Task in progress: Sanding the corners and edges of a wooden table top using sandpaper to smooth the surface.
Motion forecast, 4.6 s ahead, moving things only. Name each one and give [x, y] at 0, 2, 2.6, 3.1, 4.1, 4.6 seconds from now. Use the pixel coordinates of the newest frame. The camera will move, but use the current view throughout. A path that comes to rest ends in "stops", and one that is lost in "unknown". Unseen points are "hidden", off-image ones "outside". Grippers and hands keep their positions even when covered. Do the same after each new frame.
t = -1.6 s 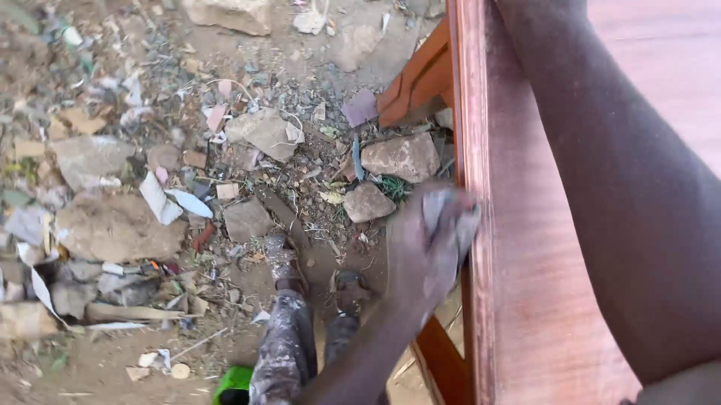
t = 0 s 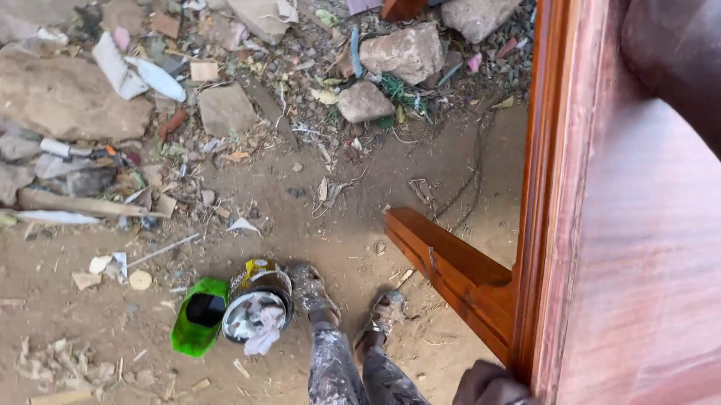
folded piece of sandpaper: hidden hidden [523, 233] [517, 213] [530, 164] [306, 379]

